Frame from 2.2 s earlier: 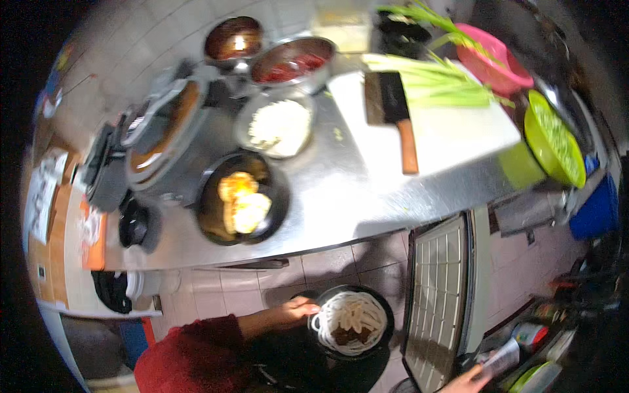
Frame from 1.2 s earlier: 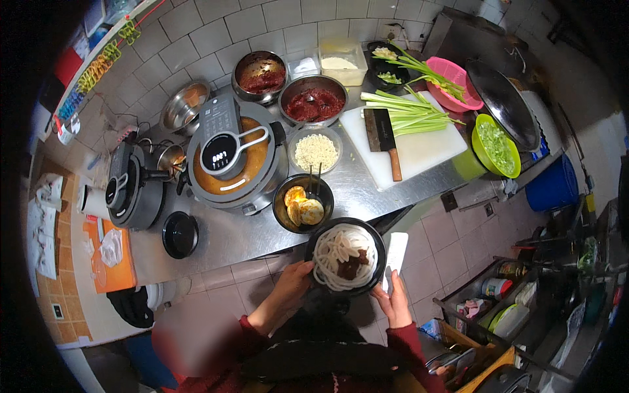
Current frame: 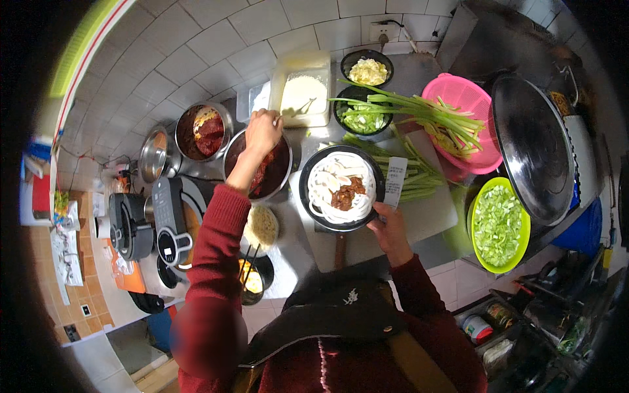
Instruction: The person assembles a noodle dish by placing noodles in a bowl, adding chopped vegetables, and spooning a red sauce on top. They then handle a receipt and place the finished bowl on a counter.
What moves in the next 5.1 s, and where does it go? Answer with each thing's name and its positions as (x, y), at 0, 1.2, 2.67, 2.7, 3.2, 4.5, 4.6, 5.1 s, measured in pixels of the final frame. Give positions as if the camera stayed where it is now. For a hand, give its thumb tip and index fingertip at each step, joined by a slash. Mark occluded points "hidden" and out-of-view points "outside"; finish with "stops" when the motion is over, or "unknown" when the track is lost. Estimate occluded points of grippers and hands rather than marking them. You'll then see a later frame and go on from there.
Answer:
black bowl of noodles: (341, 187) (345, 185) (373, 192) (374, 191) (369, 192) (376, 182) (375, 182) (370, 173)
white paper receipt: (395, 181) (394, 181) (420, 194) (420, 194) (417, 194) (421, 186) (420, 186) (416, 179)
bunch of long celery stalks: (418, 109) (410, 110) (422, 88) stops
left hand: (280, 119)/(278, 116) (331, 119)/(333, 113) (379, 83)/(384, 82) (373, 88)/(379, 87) (351, 138)/(370, 122) (362, 129)/(368, 121) (365, 127)/(366, 121) (381, 136)/(390, 128)
right hand: (377, 205)/(373, 204) (376, 206)/(377, 204) (399, 211)/(402, 207) (399, 212)/(402, 208) (395, 212)/(400, 206) (403, 204)/(405, 201) (401, 202)/(403, 200) (391, 202)/(393, 199)

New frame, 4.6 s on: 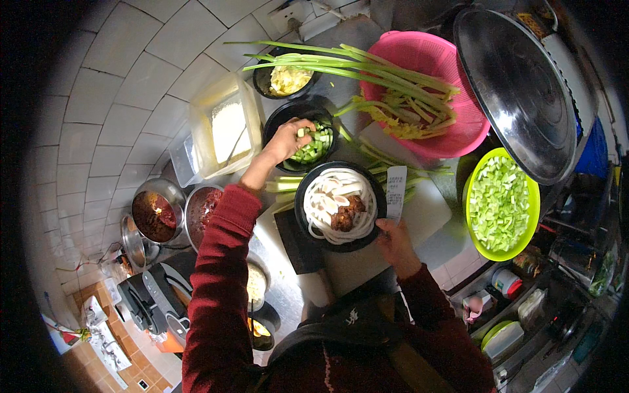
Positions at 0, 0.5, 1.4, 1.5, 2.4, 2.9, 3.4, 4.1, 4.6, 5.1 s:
black bowl of noodles: (340, 205) (333, 192) (329, 192) (329, 193) (344, 204) (342, 201) (342, 190) (350, 200) (344, 197) (345, 194)
white paper receipt: (395, 192) (389, 180) (384, 174) (384, 174) (401, 192) (399, 188) (398, 180) (409, 188) (404, 186) (403, 183)
handful of chopped celery: (305, 134) (308, 157) (330, 182) (332, 186) hidden hidden hidden hidden hidden hidden
handful of chopped pale cabbage: hidden hidden hidden hidden hidden hidden hidden hidden (288, 85) (271, 82)
left hand: (311, 138)/(311, 130) (318, 167)/(326, 153) (322, 206)/(334, 194) (316, 193)/(326, 184) (292, 141)/(305, 132) (299, 135)/(300, 130) (303, 186)/(304, 170) (289, 93)/(287, 82) (286, 92)/(286, 82) (273, 84)/(271, 79)
right hand: (376, 220)/(379, 214) (367, 218)/(368, 212) (365, 207)/(364, 200) (367, 206)/(363, 201) (380, 221)/(383, 211) (380, 220)/(382, 214) (374, 211)/(380, 207) (390, 217)/(389, 207) (382, 216)/(387, 206) (385, 214)/(383, 203)

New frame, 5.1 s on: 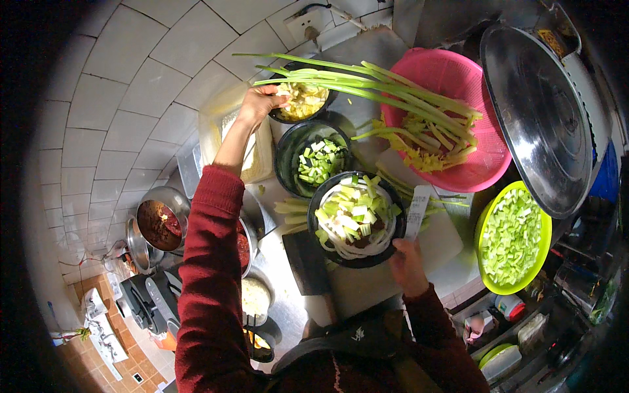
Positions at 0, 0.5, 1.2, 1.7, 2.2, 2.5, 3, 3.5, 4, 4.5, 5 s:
black bowl of noodles: (357, 219) (350, 200) (344, 196) (341, 197) (347, 207) (349, 218) (344, 214) (344, 205) (332, 207) (326, 239) (337, 224)
white paper receipt: (417, 211) (412, 198) (408, 195) (405, 193) (412, 202) (414, 210) (408, 206) (408, 197) (396, 197) (391, 227) (405, 213)
handful of chopped pale cabbage: (285, 95) (299, 180) (319, 217) (319, 229) hidden hidden hidden hidden hidden hidden hidden
left hand: (287, 98)/(285, 92) (297, 192)/(299, 176) (297, 224)/(303, 207) (298, 241)/(303, 228) (287, 109)/(287, 101) (299, 103)/(300, 100) (293, 100)/(289, 98) (271, 96)/(273, 96) (306, 222)/(310, 207) (265, 189)/(268, 181) (241, 142)/(244, 134)
right hand: (396, 243)/(394, 230) (388, 229)/(389, 225) (377, 234)/(378, 221) (369, 236)/(370, 226) (380, 241)/(384, 233) (387, 240)/(396, 233) (383, 239)/(389, 237) (378, 236)/(383, 227) (364, 240)/(366, 227) (370, 257)/(367, 260) (378, 246)/(377, 246)

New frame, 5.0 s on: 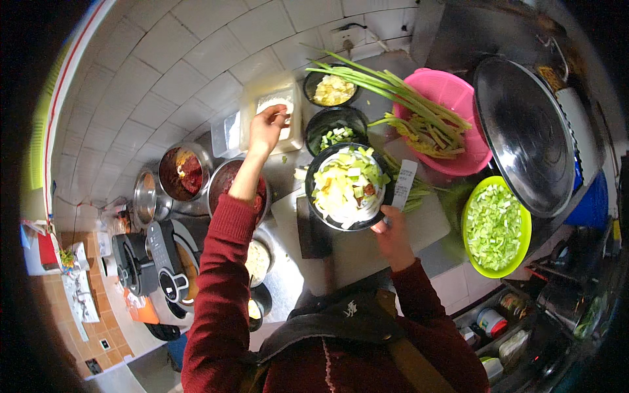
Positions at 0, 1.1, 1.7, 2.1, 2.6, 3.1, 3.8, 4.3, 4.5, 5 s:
black bowl of noodles: (349, 187) (331, 192) (330, 191) (326, 191) (323, 184) (305, 163) (317, 176) (317, 178) (312, 173) (301, 155)
white paper receipt: (404, 184) (385, 181) (384, 182) (380, 180) (376, 172) (355, 153) (366, 166) (368, 168) (362, 162) (348, 144)
small metal seasoning spoon: hidden (275, 131) (265, 129) (271, 136) (270, 137) (240, 138) (269, 125) (270, 138) (259, 135) (233, 148)
left hand: (281, 112)/(284, 107) (272, 132)/(270, 131) (252, 132)/(252, 132) (253, 142)/(256, 140) (242, 144)/(246, 143) (210, 149)/(216, 146) (253, 134)/(255, 132) (244, 142)/(248, 140) (232, 141)/(237, 139) (208, 160)/(213, 154)
right hand: (380, 210)/(379, 210) (365, 208)/(369, 203) (366, 210)/(372, 208) (362, 208)/(367, 208) (359, 200)/(364, 199) (332, 192)/(333, 185) (350, 191)/(353, 191) (352, 193)/(356, 192) (339, 200)/(343, 189) (330, 174)/(333, 171)

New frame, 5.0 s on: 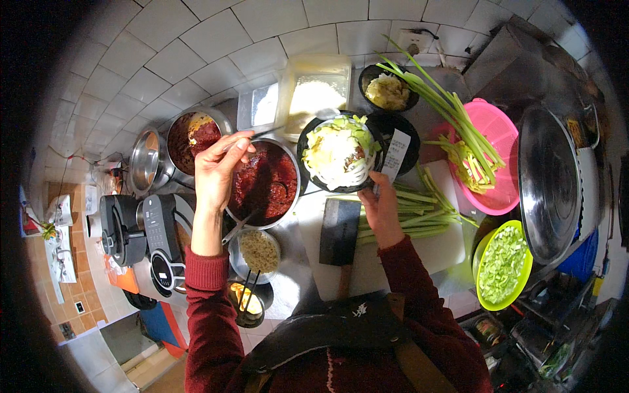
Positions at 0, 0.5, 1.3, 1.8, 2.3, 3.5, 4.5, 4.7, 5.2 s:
black bowl of noodles: (341, 152) (348, 163) (347, 168) (348, 167) (336, 164) (346, 171) (348, 207) (347, 209) (353, 210)
white paper receipt: (395, 154) (403, 166) (401, 168) (401, 167) (393, 162) (403, 172) (406, 204) (405, 206) (410, 209)
small metal seasoning spoon: (272, 131) (254, 119) (259, 120) (261, 120) (253, 124) (271, 118) (293, 133) stops
long metal sauce spoon: (239, 227) (239, 227) (239, 227) (239, 227) (239, 227) (239, 227) (236, 226) (238, 226) (234, 202)
left hand: (241, 140)/(247, 133) (241, 128)/(240, 127) (237, 142)/(239, 139) (238, 142)/(240, 139) (221, 153)/(226, 145) (251, 136)/(252, 128) (247, 216)/(244, 210) (244, 208)/(246, 204) (240, 203)/(240, 196)
right hand: (369, 181)/(372, 178) (381, 188)/(381, 183) (381, 191)/(383, 195) (380, 190)/(386, 196) (369, 193)/(371, 185) (381, 197)/(382, 196) (388, 233)/(390, 228) stops

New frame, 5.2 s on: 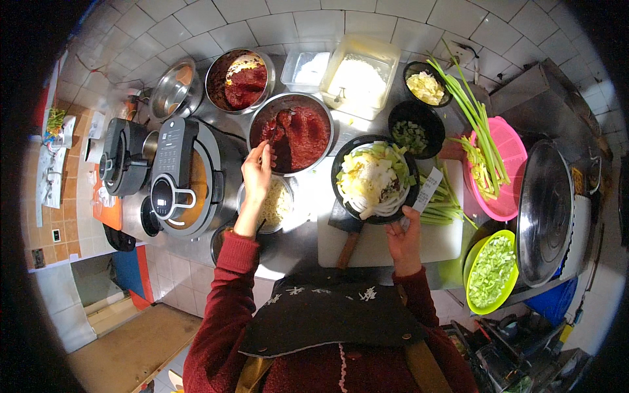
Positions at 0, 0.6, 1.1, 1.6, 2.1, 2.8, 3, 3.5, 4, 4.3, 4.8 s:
long metal sauce spoon: (274, 136) (301, 153) (299, 149) (292, 151) (292, 158) (293, 156) (296, 158) (283, 147) (289, 146) (295, 157) (294, 164)
left hand: (267, 147)/(267, 141) (297, 171)/(297, 162) (293, 171)/(293, 160) (279, 157)/(286, 155) (272, 168)/(280, 166) (279, 166)/(285, 162) (277, 167)/(286, 166) (271, 156)/(278, 153) (276, 155)/(282, 152) (278, 167)/(285, 164) (272, 177)/(279, 176)

